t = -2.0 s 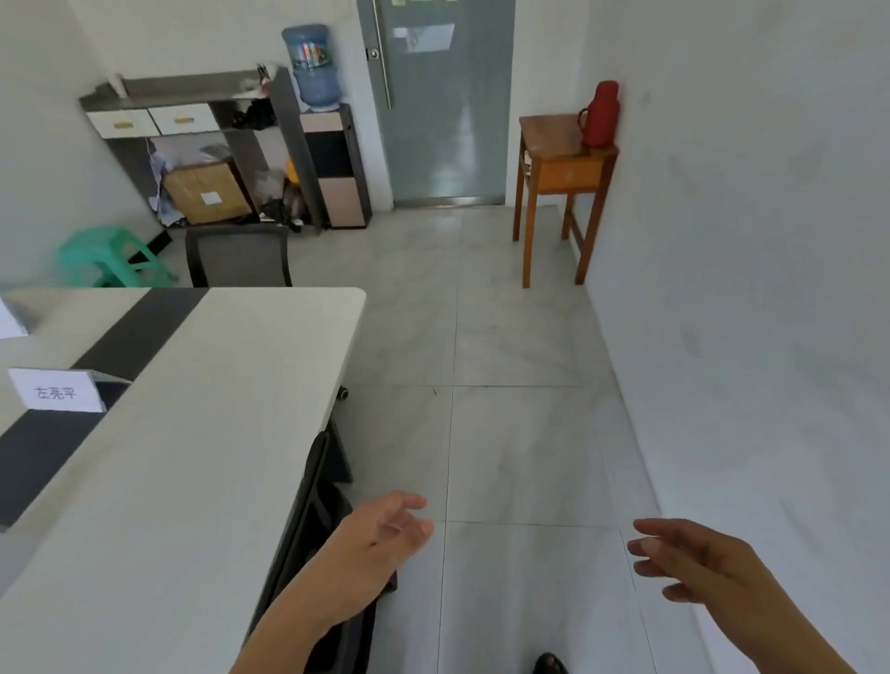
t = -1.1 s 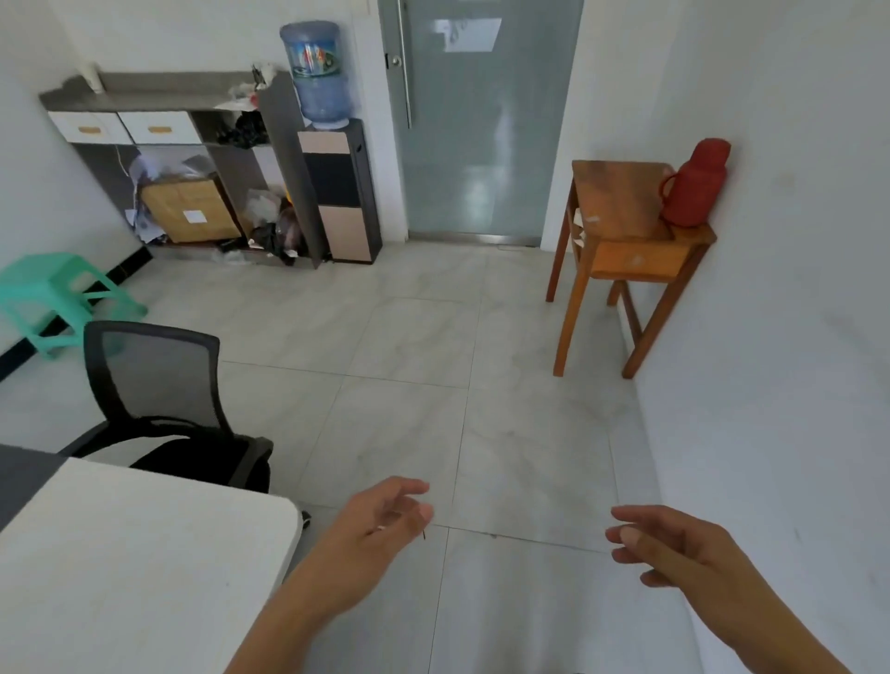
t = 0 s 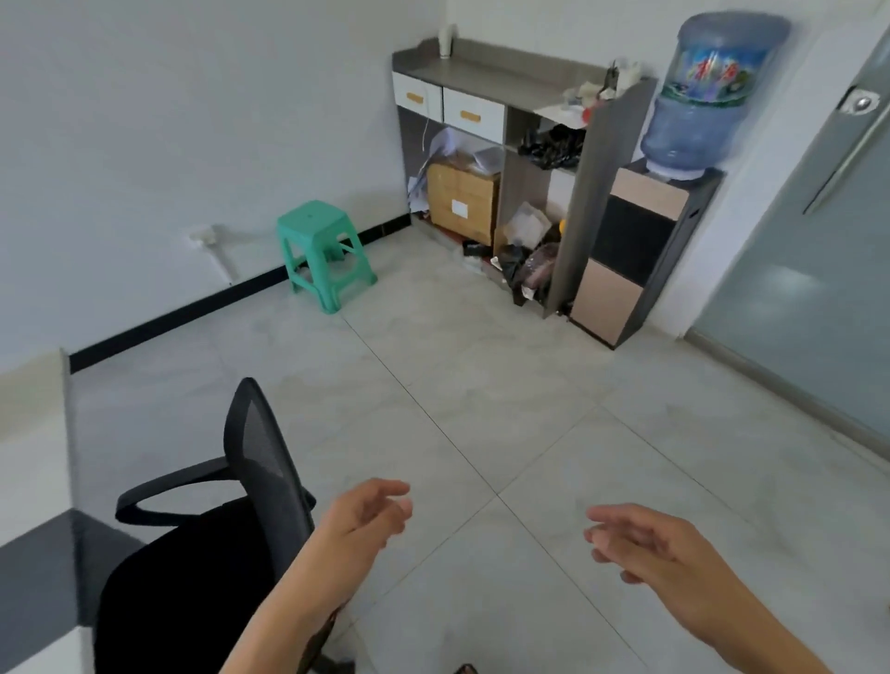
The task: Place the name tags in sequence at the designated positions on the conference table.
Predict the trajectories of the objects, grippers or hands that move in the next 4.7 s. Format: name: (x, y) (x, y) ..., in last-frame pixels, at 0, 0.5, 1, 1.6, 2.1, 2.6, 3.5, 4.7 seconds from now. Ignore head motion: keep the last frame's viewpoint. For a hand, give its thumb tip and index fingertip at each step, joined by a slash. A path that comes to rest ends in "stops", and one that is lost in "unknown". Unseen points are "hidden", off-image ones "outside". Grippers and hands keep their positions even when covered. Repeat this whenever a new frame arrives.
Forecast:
left hand: (410, 506)/(415, 494) (351, 296)/(353, 301) (241, 271)/(242, 270) (78, 264)/(79, 268) outside outside outside outside
right hand: (597, 542)/(584, 525) (468, 291)/(461, 291) (313, 225)/(310, 228) (152, 217)/(145, 219) outside outside outside outside

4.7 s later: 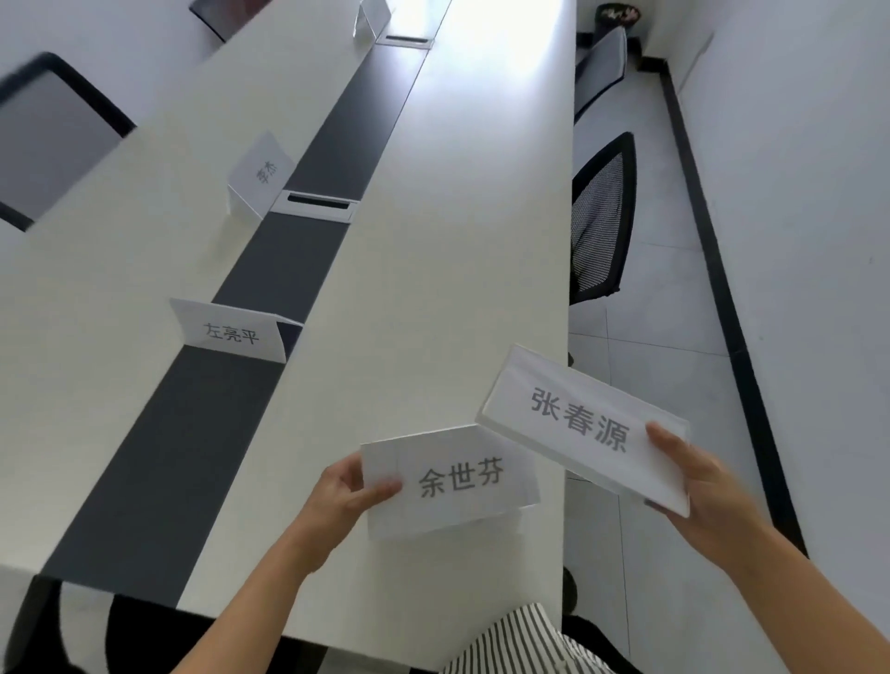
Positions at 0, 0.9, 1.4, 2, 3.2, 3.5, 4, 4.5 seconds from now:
white name tag 张春源: (584, 424) outside (819, 236) (656, 127) (392, 208) (372, 210) stops
white name tag 余世芬: (452, 479) (809, 383) (709, 194) (603, 116) (474, 184) (461, 201) (460, 175) (505, 88)
left hand: (405, 482)/(405, 462) (686, 398)/(691, 394) (634, 230)/(627, 233) (565, 161)/(563, 164) (478, 220)/(469, 228) (468, 232)/(461, 244) (466, 204)/(454, 222) (498, 132)/(482, 143)
right hand: (652, 432)/(621, 425) outside outside/(875, 218) (710, 84)/(691, 98) (409, 159)/(394, 161) (383, 161)/(369, 163) (395, 171)/(360, 159) (471, 81)/(456, 103)

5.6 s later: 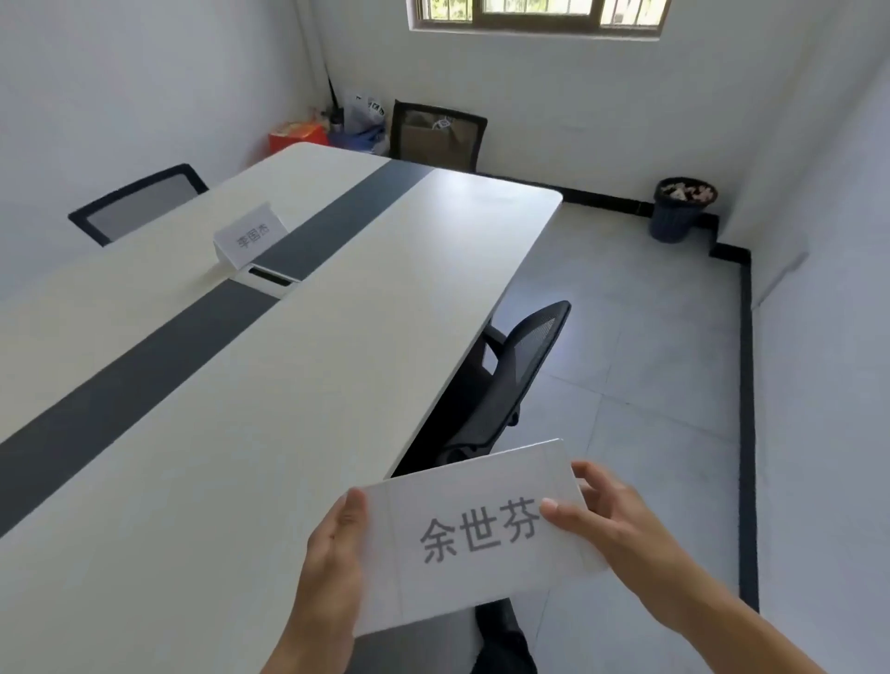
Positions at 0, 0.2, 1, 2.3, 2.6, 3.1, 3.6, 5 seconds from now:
white name tag 余世芬: (476, 534) (533, 373) (535, 184) (319, 269) (318, 257) (324, 249) (326, 251) hidden
left hand: (356, 484)/(397, 490) (425, 369)/(453, 382) (474, 196)/(477, 230) (370, 347)/(342, 356) (369, 347)/(342, 356) (369, 347)/(342, 356) (369, 346)/(341, 356) (816, 644)/(784, 622)
right hand: (548, 512)/(537, 477) (587, 380)/(573, 367) (531, 223)/(514, 224) (325, 265)/(309, 253) (323, 279)/(301, 253) (325, 270)/(306, 246) (328, 257)/(307, 237) (583, 403)/(588, 412)

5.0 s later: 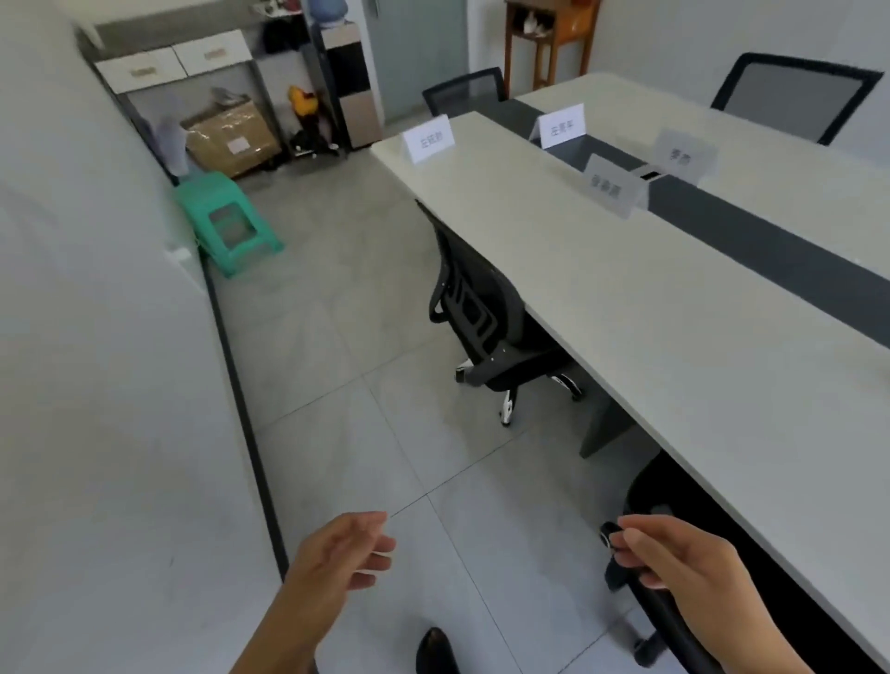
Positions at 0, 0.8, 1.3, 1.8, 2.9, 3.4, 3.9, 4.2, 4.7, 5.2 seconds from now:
white name tag 左铉封: (428, 139) (428, 139) (428, 139) (428, 139) (423, 141) (386, 86) (319, 112) (288, 136) (272, 182) (252, 311)
left hand: (371, 527)/(390, 526) (210, 287)/(224, 286) (208, 211)/(218, 212) (244, 127)/(251, 128) (346, 73)/(349, 75) (375, 46)/(385, 51) (337, 83)/(338, 90) (310, 110)/(311, 116) (296, 151)/(304, 172) (266, 278)/(291, 312)
right hand: (631, 539)/(618, 534) (387, 253)/(378, 251) (330, 175)/(325, 174) (342, 140)/(338, 137) (399, 134)/(415, 141) (368, 78)/(373, 79) (307, 102)/(311, 108) (271, 136)/(273, 139) (238, 189)/(243, 196) (202, 335)/(213, 340)

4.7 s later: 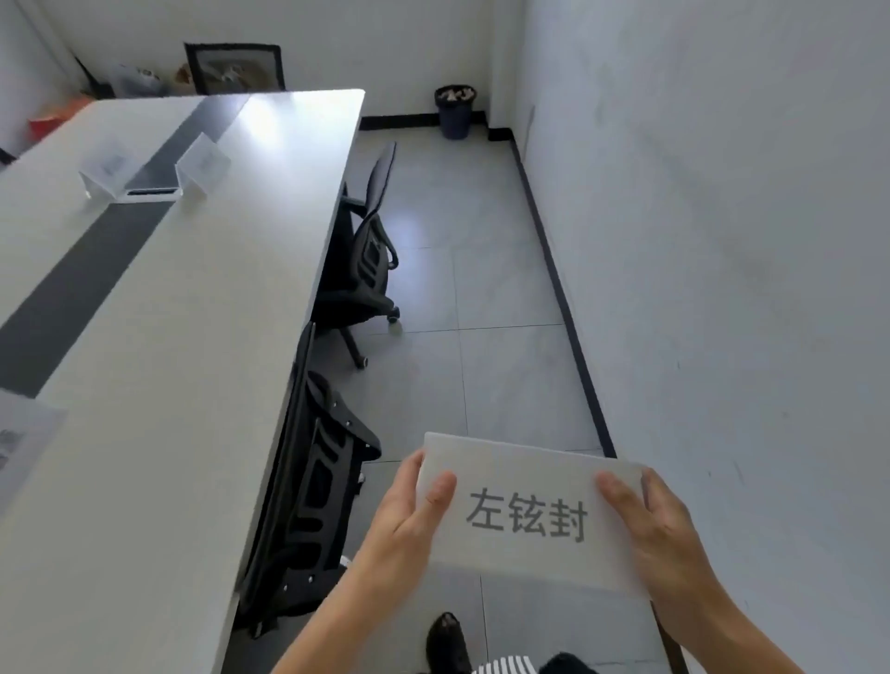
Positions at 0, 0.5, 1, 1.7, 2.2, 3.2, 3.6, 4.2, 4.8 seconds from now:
white name tag 左铉封: (530, 514) (573, 289) (530, 170) (524, 72) (478, 40) outside outside (248, 1) (205, 5)
left hand: (454, 471)/(457, 453) (546, 240)/(531, 255) (505, 141)/(495, 154) (503, 56)/(501, 59) (459, 26)/(458, 31) outside outside outside outside/(208, 5)
right hand: (600, 472)/(593, 482) (620, 268)/(612, 279) (558, 145)/(556, 152) (544, 52)/(542, 61) (490, 20)/(490, 25) outside outside outside outside

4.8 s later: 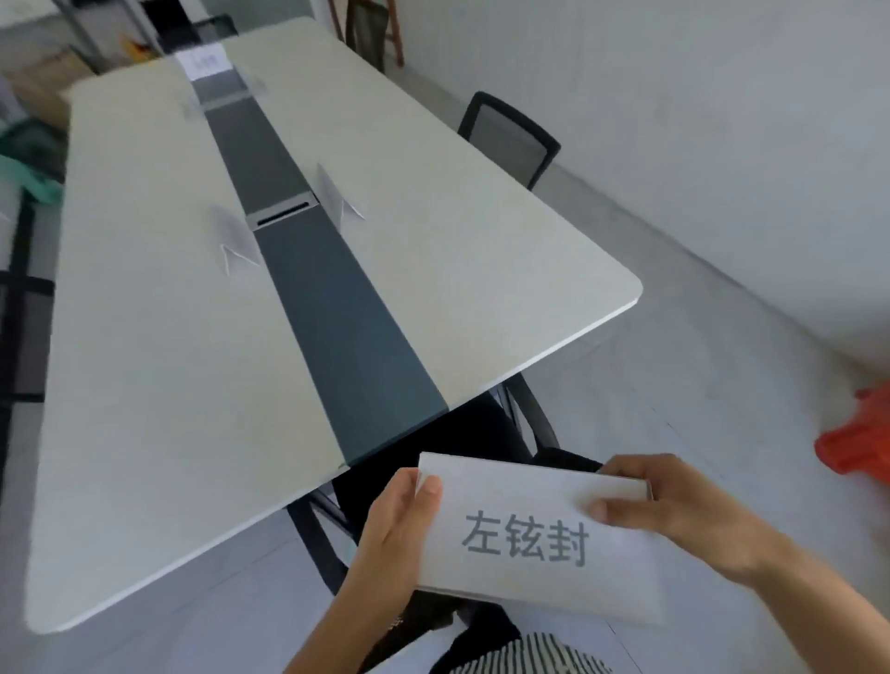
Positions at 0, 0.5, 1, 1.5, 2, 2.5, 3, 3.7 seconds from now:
white name tag 左铉封: (531, 538) (393, 372) (343, 339) (330, 310) (315, 277) (311, 270) stops
left hand: (437, 473)/(449, 493) (296, 393)/(290, 398) (306, 395)/(276, 394) stops
right hand: (589, 513)/(595, 515) (418, 353)/(413, 347) (362, 319)/(357, 312) (327, 307)/(316, 292) (309, 276)/(295, 249) (312, 295)/(302, 257) (310, 295)/(298, 257) (319, 292)/(300, 254)

